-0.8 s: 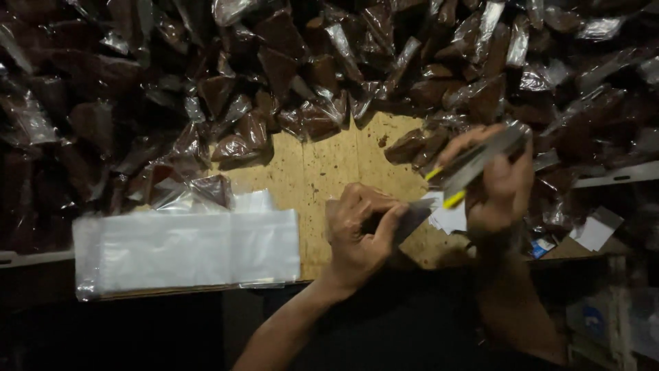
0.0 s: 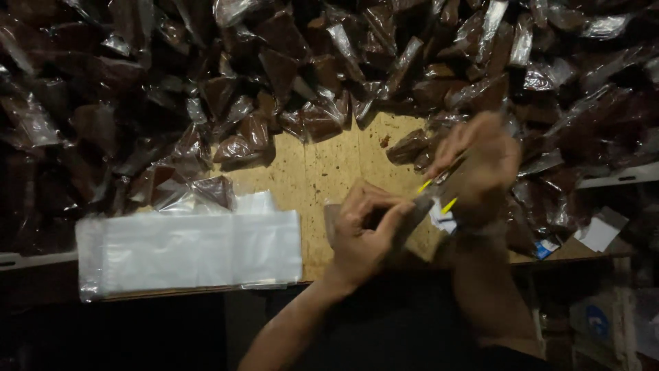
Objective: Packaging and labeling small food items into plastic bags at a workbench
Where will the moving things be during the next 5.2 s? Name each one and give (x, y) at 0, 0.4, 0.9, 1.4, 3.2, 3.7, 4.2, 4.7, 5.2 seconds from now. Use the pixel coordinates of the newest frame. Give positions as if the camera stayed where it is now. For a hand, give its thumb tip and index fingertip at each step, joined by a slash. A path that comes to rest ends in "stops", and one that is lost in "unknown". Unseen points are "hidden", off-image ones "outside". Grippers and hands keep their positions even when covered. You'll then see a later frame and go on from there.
metal stapler with yellow tips: (456, 179) (405, 176) (410, 189) stops
empty clear plastic bag: hidden hidden hidden (223, 247) (313, 209) (315, 196) (316, 209) (313, 226) (314, 219)
left hand: (410, 207)/(404, 198) (392, 223)/(395, 191) (386, 211)/(362, 199) (288, 232)/(283, 235) (356, 218)/(353, 221) (351, 215)/(348, 215) (350, 224)/(348, 222) (348, 242)/(353, 221) (357, 230)/(357, 225)
right hand: (490, 126)/(462, 154) (388, 174)/(399, 168) (368, 264)/(363, 197) (434, 243)/(423, 239) unknown

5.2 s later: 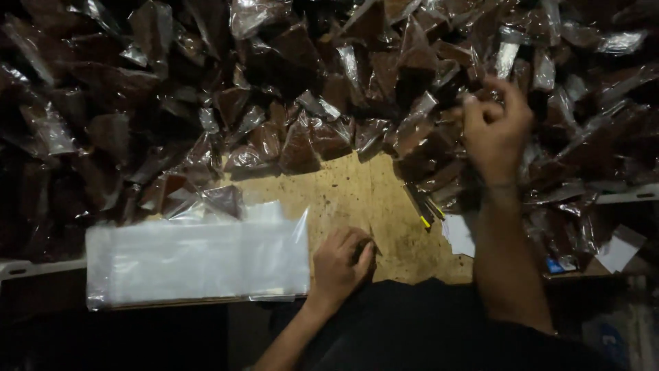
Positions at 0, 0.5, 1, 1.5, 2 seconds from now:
empty clear plastic bag: (325, 233) (321, 214) (314, 213) (313, 218) (323, 215)
wrapped brown triangular snack: (460, 113) (397, 146) (362, 204) (367, 204) (373, 204)
wrapped brown triangular snack: (299, 147) (299, 147) (299, 147) (292, 145) (398, 182)
left hand: (369, 245)/(369, 240) (350, 248)/(353, 216) (344, 238)/(344, 214) (343, 241)/(346, 213) (351, 236)/(357, 215)
right hand: (462, 103)/(470, 86) (401, 157)/(410, 155) (368, 223)/(351, 207) (309, 158)/(289, 141) (401, 182)/(401, 156)

